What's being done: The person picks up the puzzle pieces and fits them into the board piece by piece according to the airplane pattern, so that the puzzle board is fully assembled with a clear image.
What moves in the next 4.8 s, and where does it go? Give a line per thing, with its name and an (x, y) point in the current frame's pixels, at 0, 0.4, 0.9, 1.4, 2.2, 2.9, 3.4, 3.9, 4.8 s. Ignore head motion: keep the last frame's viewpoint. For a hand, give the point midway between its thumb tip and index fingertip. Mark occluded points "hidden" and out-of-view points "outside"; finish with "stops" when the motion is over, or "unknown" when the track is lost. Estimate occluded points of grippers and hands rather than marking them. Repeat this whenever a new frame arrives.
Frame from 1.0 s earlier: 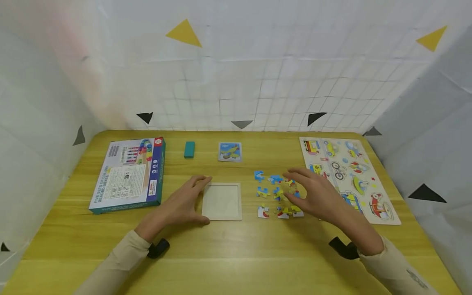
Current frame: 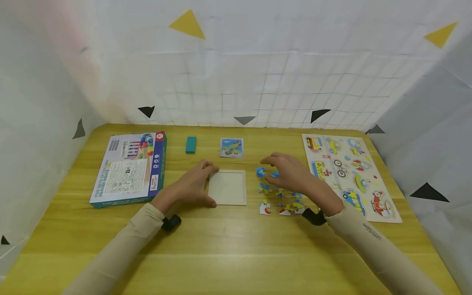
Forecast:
blue corner puzzle piece: (260, 172) (260, 171) (260, 171) (254, 169) (243, 173) (231, 177) (225, 179) (221, 179) (218, 177)
right hand: (267, 171) (261, 172) (262, 174) (256, 173) (245, 176) (233, 180) (227, 181) (224, 181) (217, 179)

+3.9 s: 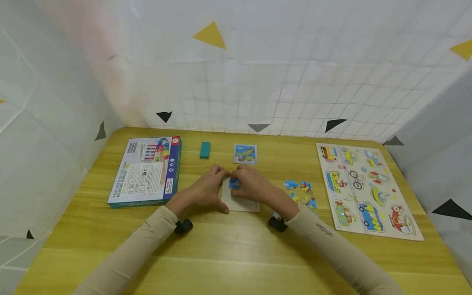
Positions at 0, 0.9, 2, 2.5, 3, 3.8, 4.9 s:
blue edge puzzle piece: (291, 184) (291, 184) (291, 184) (291, 184) (291, 184) (291, 183) (282, 177)
right hand: (237, 186) (231, 185) (273, 177) (287, 182) (293, 184) (291, 185) (285, 180)

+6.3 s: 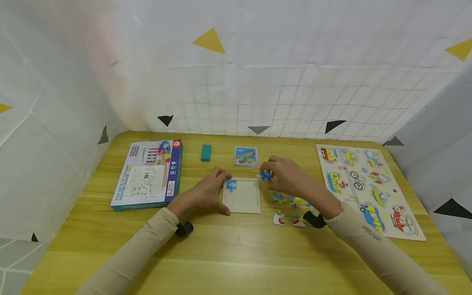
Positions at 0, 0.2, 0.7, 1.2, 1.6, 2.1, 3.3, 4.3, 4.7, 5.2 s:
blue edge puzzle piece: (266, 175) (263, 176) (258, 177) (253, 179) (250, 180) (245, 182) (240, 185) stops
right hand: (269, 178) (267, 179) (261, 180) (256, 181) (253, 183) (249, 183) (245, 186) (244, 184) (255, 180) (268, 175)

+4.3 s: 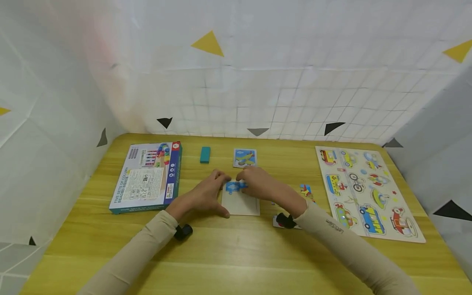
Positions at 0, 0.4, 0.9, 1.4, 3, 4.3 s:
blue and red corner puzzle piece: (305, 190) hidden hidden hidden (305, 187) (289, 182)
right hand: (244, 186) (254, 182) (268, 176) (284, 178) (304, 190) (290, 185)

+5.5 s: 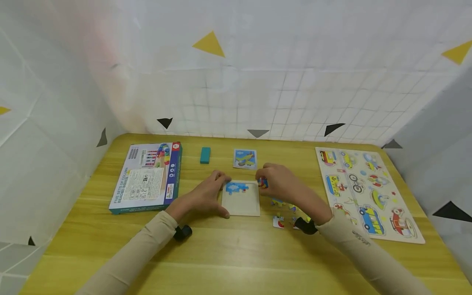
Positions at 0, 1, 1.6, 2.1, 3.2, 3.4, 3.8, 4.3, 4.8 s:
blue and red corner puzzle piece: (263, 183) (250, 186) stops
blue and yellow puzzle piece: (277, 202) hidden hidden hidden (278, 199) (277, 198) (274, 196) (265, 195) (255, 194)
right hand: (263, 186) (253, 189) (254, 191) (250, 188) (278, 203) (278, 202) (275, 201) (267, 200) (257, 196)

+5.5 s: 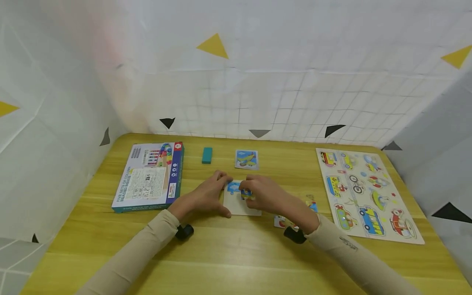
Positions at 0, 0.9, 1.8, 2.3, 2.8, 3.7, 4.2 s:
blue and yellow puzzle piece: (246, 194) (234, 195) stops
right hand: (249, 197) (237, 198) (234, 199) (238, 194) (262, 185) (293, 204) (293, 206)

